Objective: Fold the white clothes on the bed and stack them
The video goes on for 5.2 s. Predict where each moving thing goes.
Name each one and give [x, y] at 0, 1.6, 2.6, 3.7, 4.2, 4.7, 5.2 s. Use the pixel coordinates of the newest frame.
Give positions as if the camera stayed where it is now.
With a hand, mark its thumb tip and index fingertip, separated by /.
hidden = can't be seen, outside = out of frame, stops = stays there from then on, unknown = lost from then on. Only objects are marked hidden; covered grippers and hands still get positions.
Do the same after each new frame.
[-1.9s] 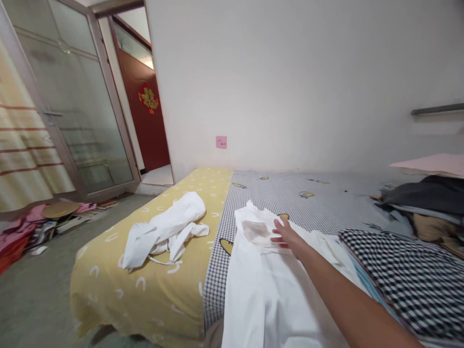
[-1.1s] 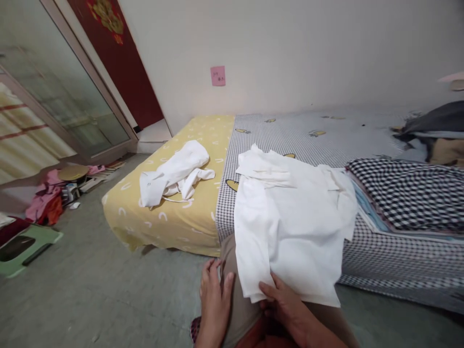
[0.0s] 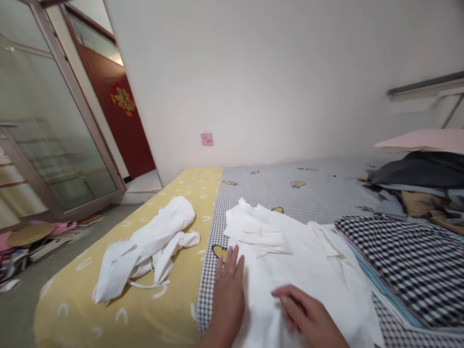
white long-sleeved shirt: [294, 276] [294, 276] [313, 258] [266, 271] [257, 267] [258, 280] [259, 266]
left hand: [228, 278]/[240, 259] [233, 255]/[230, 242] [226, 228]/[220, 221] [226, 155]/[228, 151] [205, 174]/[208, 169] [194, 187]/[195, 184] [216, 194]/[213, 190]
right hand: [273, 281]/[266, 281] [404, 310]/[395, 301] [443, 152]/[458, 163] unknown

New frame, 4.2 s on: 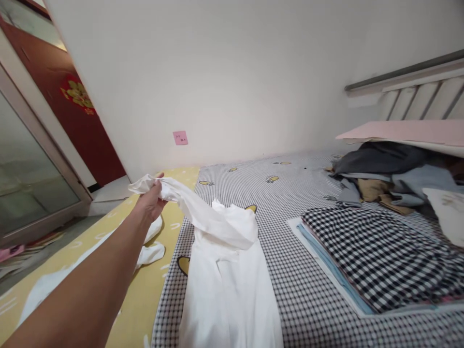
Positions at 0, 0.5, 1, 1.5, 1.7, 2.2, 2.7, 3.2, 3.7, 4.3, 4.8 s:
white long-sleeved shirt: [228, 276] [231, 289] [228, 277] [228, 269] [229, 272] [234, 289] [234, 311] [239, 321] [239, 321] [239, 321] [233, 311]
left hand: [162, 181]/[165, 175] [149, 198]/[152, 193] [167, 205]/[170, 199] unknown

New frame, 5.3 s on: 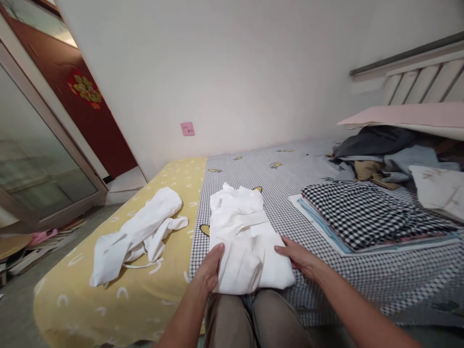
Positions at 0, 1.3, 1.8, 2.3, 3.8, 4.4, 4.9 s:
white long-sleeved shirt: [244, 240] [244, 234] [244, 234] [244, 234] [243, 263] [241, 246] [233, 256]
left hand: [227, 242]/[230, 248] [235, 251]/[242, 241] [235, 250]/[241, 239] [232, 252]/[239, 240] [219, 319]/[226, 323] [219, 215]/[212, 221] [201, 225]/[202, 219]
right hand: [274, 244]/[270, 239] [268, 233]/[268, 230] [270, 242]/[263, 247] [262, 263]/[248, 248] [305, 301]/[291, 304] [249, 211]/[250, 212] [242, 220]/[234, 208]

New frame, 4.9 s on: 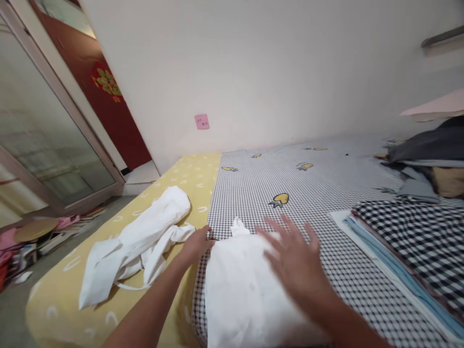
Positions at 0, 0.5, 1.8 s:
white long-sleeved shirt: [250, 288] [258, 277] [252, 261]
left hand: [210, 239]/[212, 231] [242, 269]/[242, 250] [183, 253]/[196, 245]
right hand: [266, 244]/[255, 225] [274, 258]/[268, 244] [257, 281]/[249, 275]

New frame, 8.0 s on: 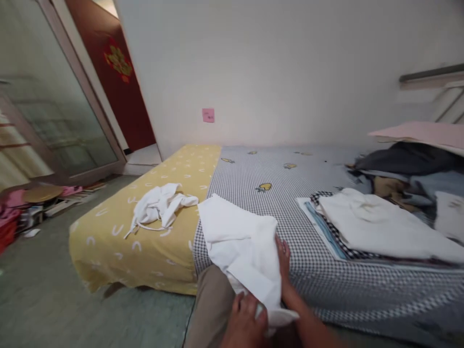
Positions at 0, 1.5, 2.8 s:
white short-sleeved top: [243, 246] [241, 241] [252, 259]
left hand: [267, 326]/[267, 307] [248, 309]/[241, 280] outside/[278, 307]

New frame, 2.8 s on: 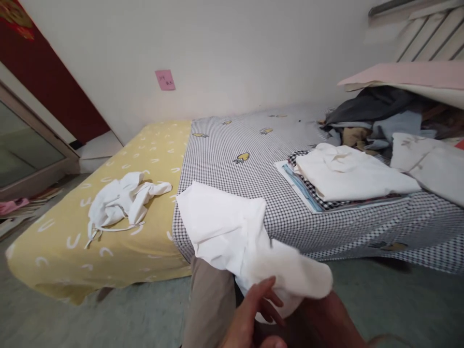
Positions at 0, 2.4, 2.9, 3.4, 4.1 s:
white short-sleeved top: [236, 237] [221, 225] [224, 221] [234, 233] [234, 234]
left hand: [271, 331]/[264, 278] [139, 256]/[141, 255] [168, 249]/[168, 256] [173, 283]/[181, 276] [182, 291]/[181, 285]
right hand: [296, 272]/[283, 268] [277, 212]/[273, 211] [263, 237]/[258, 236] [292, 254]/[287, 256] [312, 278]/[311, 260]

